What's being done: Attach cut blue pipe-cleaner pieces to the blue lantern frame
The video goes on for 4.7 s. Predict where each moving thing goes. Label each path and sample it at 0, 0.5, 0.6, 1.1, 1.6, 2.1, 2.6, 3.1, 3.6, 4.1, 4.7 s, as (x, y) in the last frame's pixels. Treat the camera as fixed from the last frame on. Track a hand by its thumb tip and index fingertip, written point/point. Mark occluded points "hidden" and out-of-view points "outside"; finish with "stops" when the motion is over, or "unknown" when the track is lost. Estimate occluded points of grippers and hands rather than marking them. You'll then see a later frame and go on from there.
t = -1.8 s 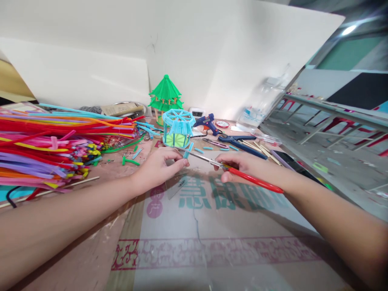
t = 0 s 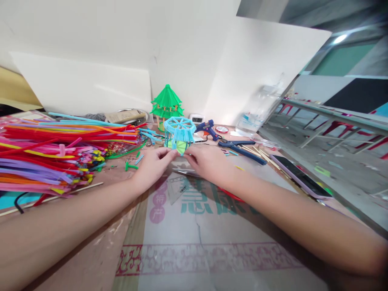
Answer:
short blue pipe-cleaner pieces: (178, 152) (186, 157) (187, 158) (186, 158) (187, 158) (185, 156) (188, 161) (197, 162) stops
left hand: (179, 151)/(179, 159) (186, 160)/(184, 169) (186, 160)/(184, 170) (187, 163)/(184, 172) (187, 162)/(185, 170) (187, 162)/(185, 169) (189, 165)/(188, 171) (185, 163)/(187, 164) (186, 167)/(188, 167) (189, 178)/(191, 177) (190, 180)/(192, 180)
right hand: (186, 155)/(187, 158) (187, 163)/(187, 165) (187, 161)/(188, 163) (186, 161)/(188, 162) (192, 160)/(193, 160) (236, 196)/(225, 206) (188, 160)/(187, 163) (195, 162)/(197, 165) (220, 145)/(217, 146) (226, 159)/(220, 157) (214, 161)/(205, 160)

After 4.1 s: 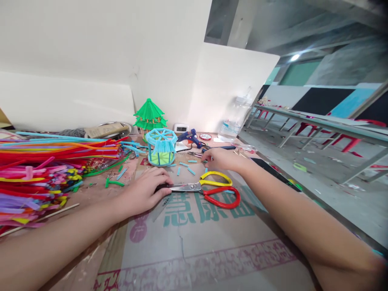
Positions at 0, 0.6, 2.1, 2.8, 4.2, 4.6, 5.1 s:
short blue pipe-cleaner pieces: (179, 171) (179, 171) (179, 171) (177, 175) (169, 177) (175, 176) (172, 176)
left hand: (171, 188)/(174, 187) (172, 191)/(175, 189) (173, 191)/(175, 189) (174, 188)/(175, 187) (168, 177)/(169, 179) (162, 169)/(160, 175) (86, 136)/(94, 135)
right hand: (208, 166)/(204, 164) (195, 169)/(188, 168) (206, 164)/(206, 165) (181, 170)/(180, 174) (166, 183)/(169, 188) (176, 178)/(181, 182) (176, 177)/(178, 178)

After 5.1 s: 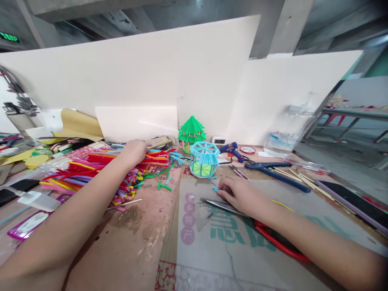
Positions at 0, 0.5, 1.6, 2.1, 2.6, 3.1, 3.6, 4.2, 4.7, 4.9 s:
long light-blue pipe cleaner: hidden (154, 126) (279, 133) (270, 131) (284, 143) (275, 138) (285, 132) (255, 118) (253, 136) (241, 149)
short blue pipe-cleaner pieces: (216, 189) (216, 189) (226, 193) (220, 191) (217, 181) (217, 190) (218, 187) (218, 186) (219, 188) (219, 190)
left hand: (148, 147)/(151, 147) (154, 128)/(155, 127) (228, 183)/(221, 191) (212, 188)/(215, 190) (217, 183)/(214, 186) (218, 187)/(217, 189) (218, 188)/(218, 190) (218, 190)/(218, 193) (220, 194)/(220, 191) (220, 196)/(219, 197)
right hand: (219, 191)/(221, 192) (219, 191)/(221, 190) (236, 165)/(231, 164) (227, 175)/(226, 175) (230, 170)/(233, 175) (219, 182)/(222, 185) (219, 182)/(222, 184) (218, 185)/(221, 188) stops

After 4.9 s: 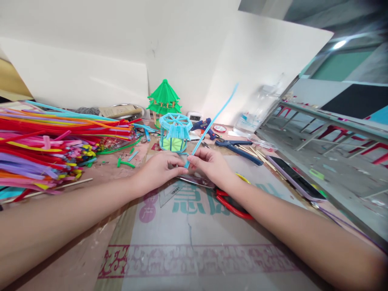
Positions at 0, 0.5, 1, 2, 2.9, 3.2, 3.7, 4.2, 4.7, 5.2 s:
long light-blue pipe cleaner: (214, 120) (213, 105) (211, 105) (216, 103) (208, 116) (218, 103) (221, 94) (223, 104) (221, 108) (220, 110)
left hand: (187, 170)/(186, 172) (187, 172)/(185, 173) (188, 170)/(185, 174) (189, 171)/(184, 173) (188, 169)/(186, 173) (189, 170)/(186, 172) (187, 165)/(183, 172) (173, 137)/(176, 131) (159, 134)/(159, 137) (164, 145)/(166, 144)

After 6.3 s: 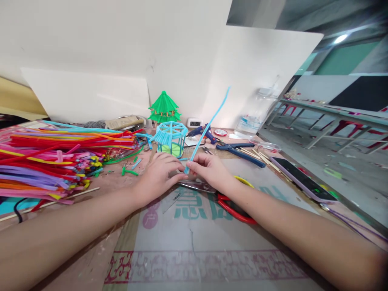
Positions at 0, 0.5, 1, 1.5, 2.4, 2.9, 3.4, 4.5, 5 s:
scissors with red and yellow handles: (217, 194) (217, 194) (217, 194) (217, 194) (217, 194) (220, 193) (214, 161) (211, 161) (210, 161)
long light-blue pipe cleaner: (209, 124) (222, 101) (219, 112) (208, 118) (210, 99) (203, 56) outside (233, 82) (218, 93)
short blue pipe-cleaner pieces: (186, 171) (186, 170) (186, 171) (185, 172) (187, 165) (178, 143) (154, 113) (175, 145) (174, 145)
left hand: (187, 176)/(184, 174) (188, 176)/(185, 176) (186, 175)/(187, 177) (188, 177)/(186, 179) (187, 172)/(186, 179) (179, 149)/(175, 158) (154, 122)/(156, 134) (172, 155)/(173, 162) (173, 153)/(173, 161)
right hand: (185, 163)/(192, 170) (185, 165)/(191, 171) (185, 164)/(193, 169) (184, 166)/(191, 172) (183, 164)/(187, 170) (235, 200)/(215, 186) (216, 171)/(199, 160) (204, 173)/(194, 162) (207, 172)/(193, 163)

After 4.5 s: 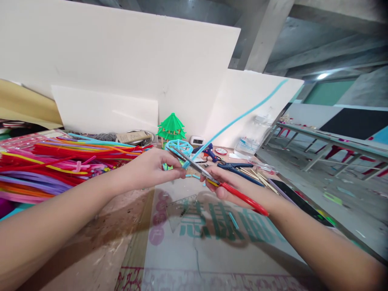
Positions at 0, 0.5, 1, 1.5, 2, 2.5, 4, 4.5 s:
scissors with red and yellow handles: (217, 181) (216, 181) (215, 178) (194, 195) stops
long light-blue pipe cleaner: (236, 120) (225, 127) (183, 134) (188, 130) (194, 127) (199, 123) (210, 149) (212, 152)
short blue pipe-cleaner pieces: (186, 165) (185, 164) (185, 170) (180, 159) (178, 158) (182, 160) (188, 183) (188, 183)
left hand: (184, 174)/(183, 179) (185, 172)/(183, 178) (184, 170)/(174, 180) (182, 161)/(171, 170) (178, 160)/(170, 168) (182, 163)/(175, 171) (189, 188)/(187, 192) (189, 189)/(186, 193)
right hand: (212, 192)/(201, 181) (215, 192)/(200, 181) (212, 185)/(205, 183) (202, 204)/(189, 189) (205, 151)/(196, 146) (190, 155)/(195, 149) (189, 182)/(187, 183) (190, 180)/(192, 186)

